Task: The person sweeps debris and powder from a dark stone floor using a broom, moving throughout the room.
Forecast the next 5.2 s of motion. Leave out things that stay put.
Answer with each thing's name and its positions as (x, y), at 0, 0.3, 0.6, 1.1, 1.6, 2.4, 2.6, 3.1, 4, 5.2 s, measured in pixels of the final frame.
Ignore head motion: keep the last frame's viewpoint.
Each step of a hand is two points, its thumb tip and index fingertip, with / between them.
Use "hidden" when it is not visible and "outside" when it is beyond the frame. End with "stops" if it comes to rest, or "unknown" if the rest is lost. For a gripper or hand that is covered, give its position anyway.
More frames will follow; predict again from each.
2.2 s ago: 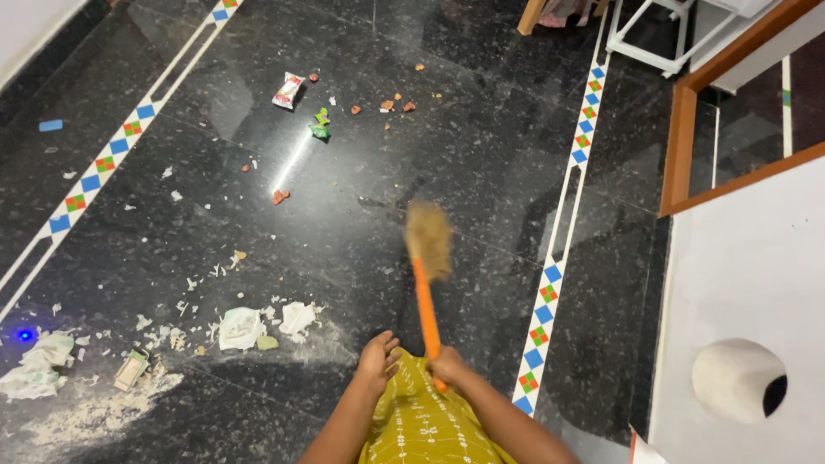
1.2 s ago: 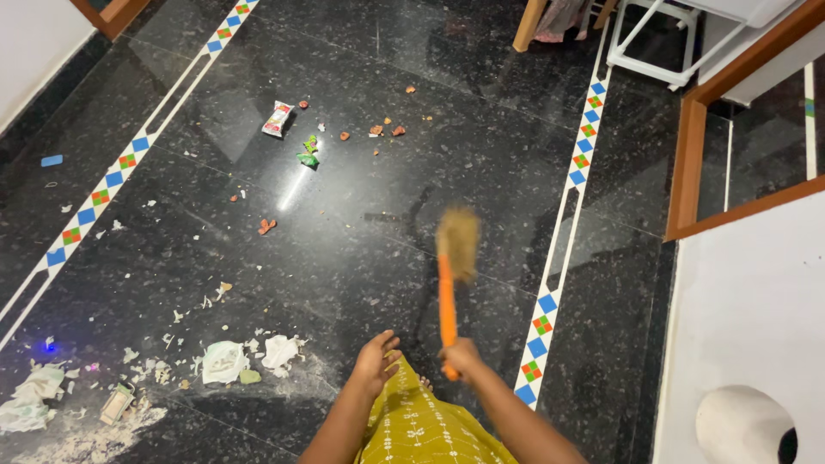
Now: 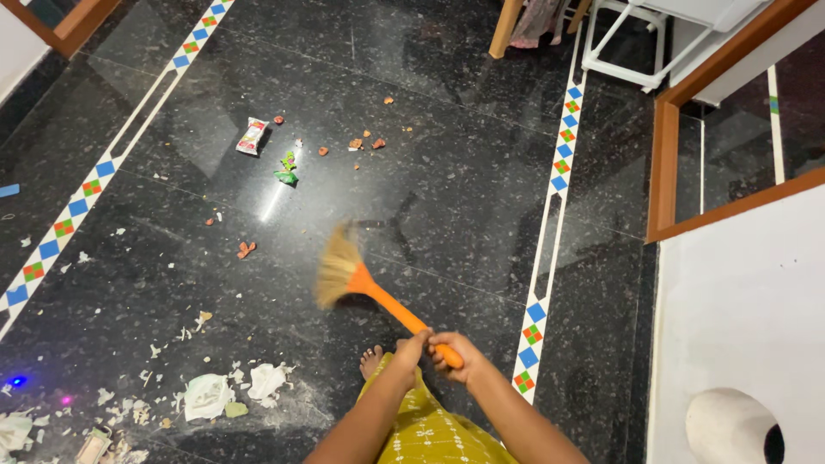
grass broom with orange handle: (378, 294) (396, 246) (461, 238) (362, 235) (455, 224) (396, 183) (416, 206) (301, 223) (319, 218) (420, 182)
crumpled dark green wrapper: (286, 178) (286, 178) (286, 178) (286, 178) (286, 178) (286, 178) (248, 166) (206, 149) stops
left hand: (430, 326)/(425, 337) (444, 316)/(449, 326) (447, 281)/(454, 287) (416, 288)/(399, 279) (435, 274)/(441, 278) (428, 258)/(422, 252) (420, 251)/(427, 254) (398, 260)/(369, 268) (409, 271)/(382, 276) (424, 259)/(409, 251)
right hand: (430, 341)/(429, 345) (430, 332)/(426, 330) (439, 285)/(430, 284) (413, 289)/(402, 296) (428, 274)/(422, 271) (422, 260)/(415, 253) (418, 257)/(408, 261) (389, 272)/(377, 272) (404, 280)/(392, 281) (413, 262)/(410, 253)

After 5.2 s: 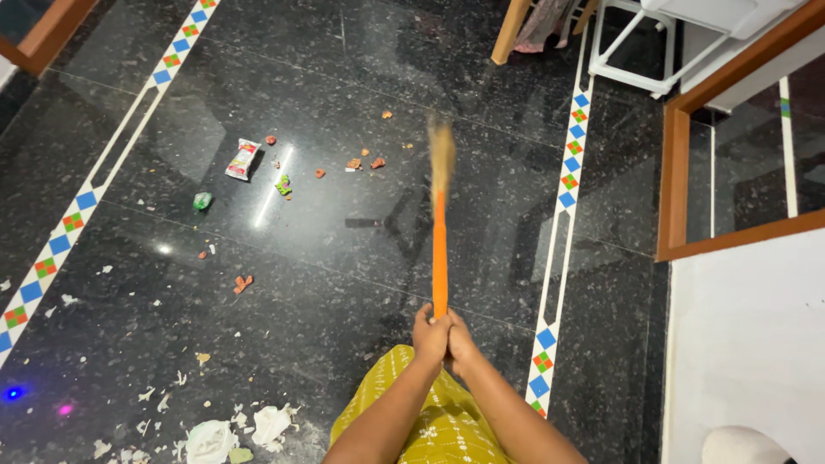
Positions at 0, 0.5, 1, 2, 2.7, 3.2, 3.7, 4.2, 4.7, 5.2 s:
grass broom with orange handle: (440, 232) (437, 269) (432, 273) (426, 270) (422, 271) (382, 241) (442, 231) (384, 194) (484, 151) (413, 197)
left hand: (447, 317)/(429, 305) (438, 331)/(432, 325) (435, 330)/(430, 324) (435, 330)/(429, 324) (431, 326)/(432, 325) (441, 303)/(415, 295) (460, 280)/(457, 282) (437, 227)/(426, 225) (447, 224)/(441, 220) (455, 215)/(437, 218)
right hand: (435, 320)/(431, 310) (423, 335)/(419, 333) (423, 332)/(419, 331) (421, 333)/(418, 330) (428, 327)/(417, 332) (432, 306)/(421, 311) (443, 279)/(439, 287) (473, 249)/(460, 244) (504, 213)/(501, 211) (482, 225)/(476, 228)

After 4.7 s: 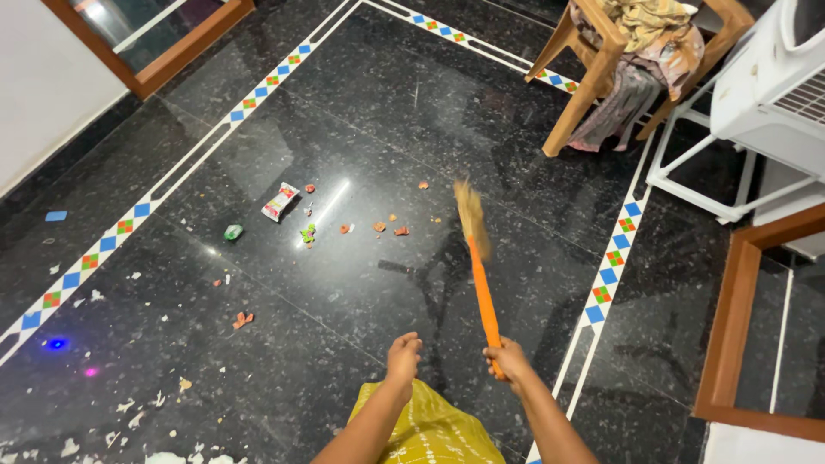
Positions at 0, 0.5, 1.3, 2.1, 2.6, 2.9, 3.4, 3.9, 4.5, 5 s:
grass broom with orange handle: (480, 275) (392, 303) (523, 250) (396, 266) (535, 225) (568, 220) (416, 213) (462, 189) (387, 223) (382, 240)
left hand: (418, 342)/(417, 334) (429, 335)/(413, 330) (425, 331)/(424, 324) (391, 247)/(411, 242) (380, 249)/(393, 245) (372, 255)/(380, 251) (391, 256)/(394, 252) (371, 278)/(373, 272) (370, 285)/(372, 283) (350, 306)/(353, 302)
right hand: (482, 348)/(482, 343) (452, 357)/(447, 356) (527, 315)/(526, 314) (480, 332)/(470, 326) (562, 289)/(561, 289) (559, 249)/(558, 253) (449, 263)/(450, 261) (521, 240)/(514, 237) (448, 240)/(452, 244) (418, 284)/(421, 285)

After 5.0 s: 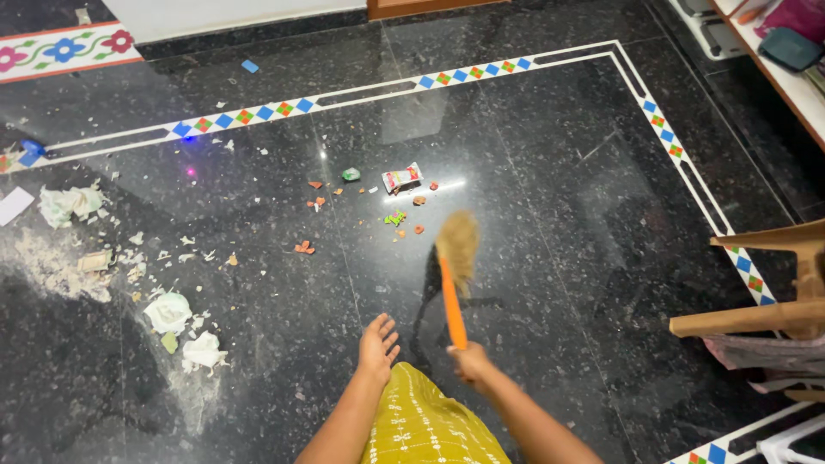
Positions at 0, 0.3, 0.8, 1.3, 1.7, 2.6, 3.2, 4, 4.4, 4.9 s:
grass broom with orange handle: (449, 284) (390, 263) (427, 298) (383, 273) (380, 330) (531, 287) (650, 385) (533, 255) (581, 239) (595, 229)
small lime green wrapper: (394, 218) (334, 215) (275, 204) stops
left hand: (379, 319)/(385, 314) (367, 322)/(374, 317) (369, 321)/(375, 316) (381, 324)/(385, 323) (388, 330)/(388, 328) (510, 341)/(505, 329) (494, 302)/(489, 294) (475, 237)/(475, 236) (451, 212)/(453, 211) (460, 206)/(464, 209)
right hand: (448, 347)/(451, 349) (432, 325)/(432, 327) (444, 369)/(445, 365) (447, 362)/(443, 347) (429, 382)/(429, 381) (547, 376)/(543, 373) (621, 414)/(621, 417) (559, 314)/(556, 314) (591, 280)/(589, 288) (611, 269)/(608, 279)

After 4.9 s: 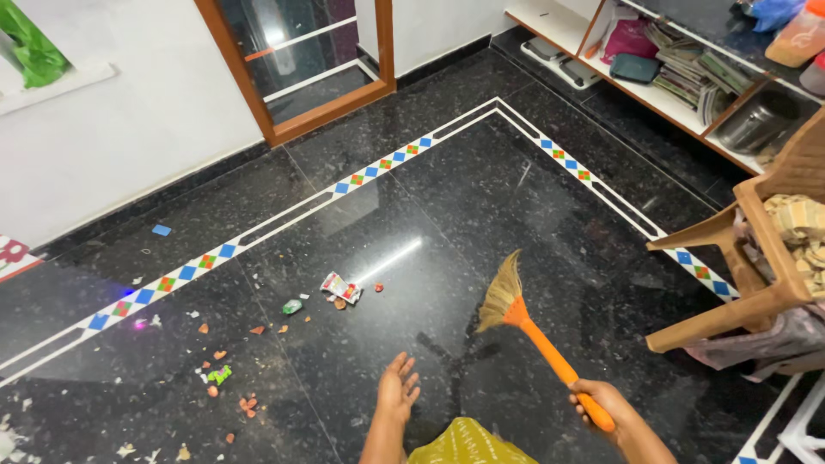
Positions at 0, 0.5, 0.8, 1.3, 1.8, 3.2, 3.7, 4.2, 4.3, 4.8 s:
grass broom with orange handle: (539, 340) (536, 318) (481, 327) (486, 297) (476, 324) (427, 319) (442, 265) (446, 259) (450, 272) (451, 351)
left hand: (398, 356)/(405, 351) (406, 363)/(408, 357) (418, 391)/(418, 384) (411, 395)/(409, 388) (399, 388)/(400, 380) (306, 458)/(295, 447) unknown
right hand: (569, 383)/(571, 395) (552, 360)/(553, 362) (499, 385)/(502, 382) (561, 352)/(546, 341) (494, 371)/(493, 370) (450, 321)/(443, 323) (480, 252)/(475, 260) (466, 278)/(465, 285) (471, 289)/(469, 298) (473, 396)/(466, 402)

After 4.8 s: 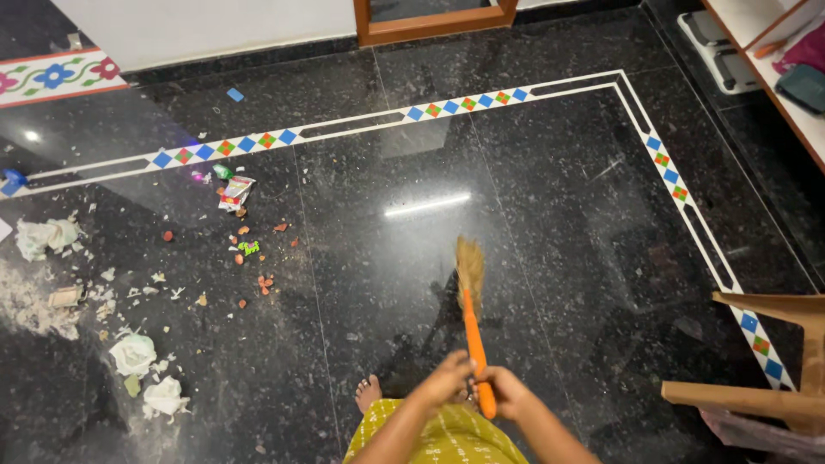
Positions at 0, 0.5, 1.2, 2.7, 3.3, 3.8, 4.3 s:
grass broom with orange handle: (472, 325) (388, 316) (438, 344) (512, 241) (466, 224) (499, 206) (397, 204)
left hand: (473, 359)/(464, 349) (449, 369)/(425, 358) (479, 377)/(469, 373) (530, 323)/(510, 307) (502, 275)/(496, 277) (512, 263)/(506, 262) (465, 239)/(451, 242)
right hand: (477, 374)/(468, 376) (423, 356)/(418, 358) (459, 377)/(458, 388) (515, 306)/(508, 306) (481, 269)/(484, 276) (498, 255)/(491, 262) (450, 241)/(444, 246)

